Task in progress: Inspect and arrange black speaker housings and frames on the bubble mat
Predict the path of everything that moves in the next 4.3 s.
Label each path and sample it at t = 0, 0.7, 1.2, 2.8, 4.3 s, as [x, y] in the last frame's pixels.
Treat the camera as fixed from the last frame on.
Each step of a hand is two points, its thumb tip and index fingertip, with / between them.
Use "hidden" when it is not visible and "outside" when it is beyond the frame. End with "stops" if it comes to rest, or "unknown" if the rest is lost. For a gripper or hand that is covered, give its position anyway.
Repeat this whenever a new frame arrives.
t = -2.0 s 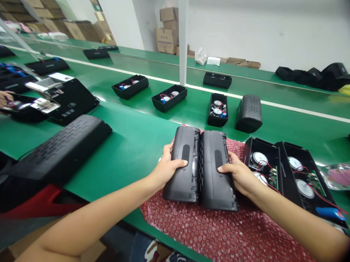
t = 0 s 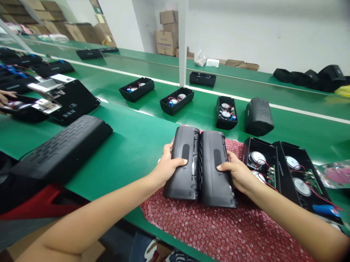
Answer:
closed black speaker housing: [183, 163] [183, 163] [183, 163] [184, 163] [180, 172]
closed black speaker housing: [216, 169] [216, 169] [216, 169] [227, 159] [232, 161]
left hand: [187, 159]/[176, 144] [187, 159]/[177, 144] [187, 159]/[177, 144] [186, 160]/[177, 145] [178, 186]/[171, 147]
right hand: [219, 167]/[220, 151] [219, 167]/[219, 151] [218, 167]/[219, 151] [231, 152]/[234, 139] [180, 206]/[195, 172]

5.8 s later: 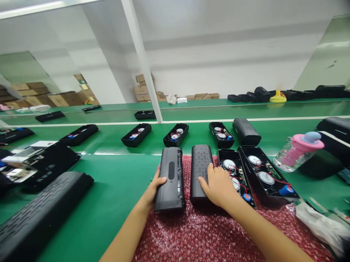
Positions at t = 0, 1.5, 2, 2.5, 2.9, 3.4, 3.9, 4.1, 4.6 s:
closed black speaker housing: [171, 180] [173, 182] [172, 175] [171, 168] [165, 191] [167, 186] [164, 182] stops
open black speaker frame with drivers: [176, 135] [166, 133] [117, 184] [123, 185] stops
right hand: [202, 178]/[211, 166] [163, 137]/[165, 135] [115, 210]/[118, 193] [125, 200]/[123, 187] [163, 172]/[174, 148] [165, 175]/[172, 155] [193, 160]/[204, 152] [195, 161]/[207, 150] [194, 162]/[203, 152]

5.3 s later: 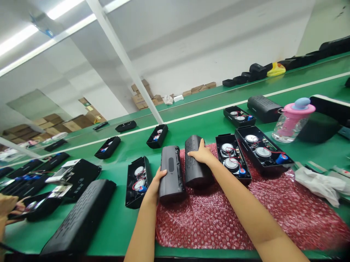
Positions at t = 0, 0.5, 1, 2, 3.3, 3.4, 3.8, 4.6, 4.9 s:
closed black speaker housing: [172, 174] [177, 170] [194, 182] hidden hidden hidden hidden hidden hidden
closed black speaker housing: [197, 162] [206, 139] [217, 129] [199, 146] [192, 146] stops
left hand: [167, 171]/[168, 163] [174, 167]/[176, 157] [191, 151]/[186, 142] [189, 200]/[190, 143] [176, 191]/[188, 143] [175, 192]/[188, 144] [174, 194]/[188, 144] [174, 198]/[187, 145] [174, 198]/[187, 144]
right hand: [188, 154]/[203, 139] [200, 134]/[215, 110] [203, 137]/[240, 93] [207, 144]/[207, 108] [188, 159]/[199, 118] [188, 159]/[198, 119] [187, 161]/[198, 120] stops

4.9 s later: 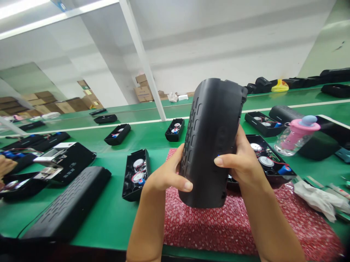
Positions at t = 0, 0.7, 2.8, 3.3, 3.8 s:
closed black speaker housing: [211, 143] [210, 144] hidden [222, 112] hidden
left hand: [194, 191]/[203, 141] [193, 190]/[204, 142] [174, 141]/[173, 139] [204, 160]/[195, 148] [197, 156]/[191, 147]

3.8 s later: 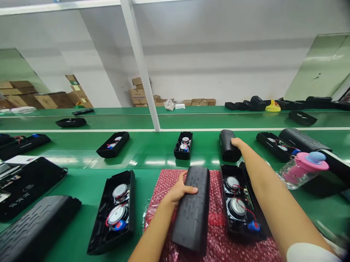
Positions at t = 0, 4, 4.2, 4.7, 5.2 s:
closed black speaker housing: [192, 210] [183, 226] stops

